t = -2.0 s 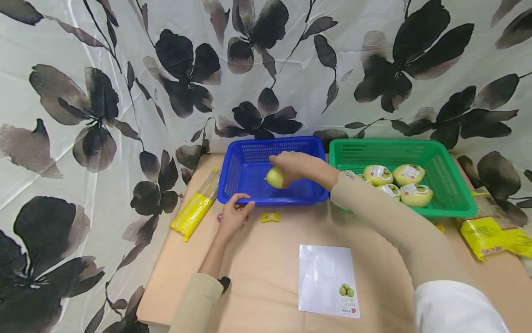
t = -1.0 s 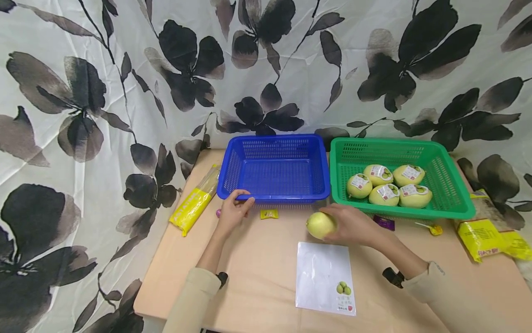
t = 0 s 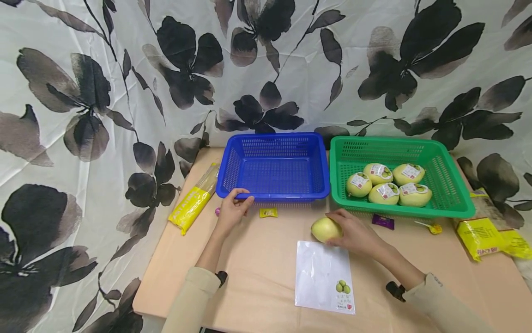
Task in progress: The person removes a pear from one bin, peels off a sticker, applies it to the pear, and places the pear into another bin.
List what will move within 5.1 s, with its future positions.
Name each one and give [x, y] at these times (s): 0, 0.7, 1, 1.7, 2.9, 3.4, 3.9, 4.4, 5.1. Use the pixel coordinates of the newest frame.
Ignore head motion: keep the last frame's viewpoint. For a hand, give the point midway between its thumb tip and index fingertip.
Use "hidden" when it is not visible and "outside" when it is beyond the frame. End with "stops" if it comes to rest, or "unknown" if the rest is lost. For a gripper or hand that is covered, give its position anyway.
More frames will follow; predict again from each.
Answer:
yellow-green pear: [325, 229] [326, 230] [326, 230] [326, 230] [326, 230] [326, 230] [326, 230] [326, 230] [338, 217]
white sticker with pear picture: [344, 296] [344, 296] [344, 296] [344, 296] [348, 300] [361, 310] [357, 272] [332, 227] [332, 222]
left hand: [249, 197] [247, 193] [265, 212] [300, 249] [301, 255] [301, 255] [301, 255] [309, 236] [325, 221]
right hand: [326, 230] [340, 230] [343, 260] [338, 287] [355, 296] [376, 310] [366, 264] [345, 226] [343, 223]

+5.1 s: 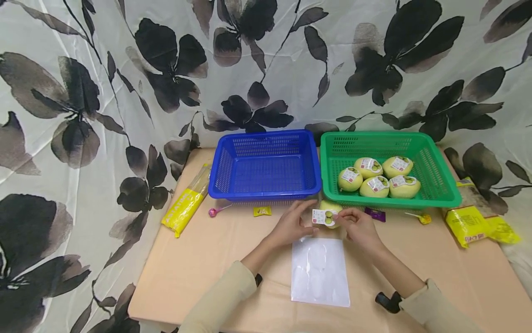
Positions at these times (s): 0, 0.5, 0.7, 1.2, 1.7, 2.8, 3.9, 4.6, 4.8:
yellow-green pear: [330, 212] [331, 214] [332, 215] [334, 214] [333, 217] [333, 218] [337, 222] [348, 236] [354, 219]
white sticker with pear picture: [324, 217] [329, 215] [332, 212] [335, 211] [334, 216] [333, 219] [336, 222] [350, 239] [355, 221]
left hand: [317, 217] [325, 213] [325, 214] [327, 214] [326, 209] [326, 219] [331, 221] [333, 199] [333, 199]
right hand: [336, 217] [342, 215] [344, 212] [346, 211] [344, 213] [345, 217] [335, 223] [347, 237] [350, 220]

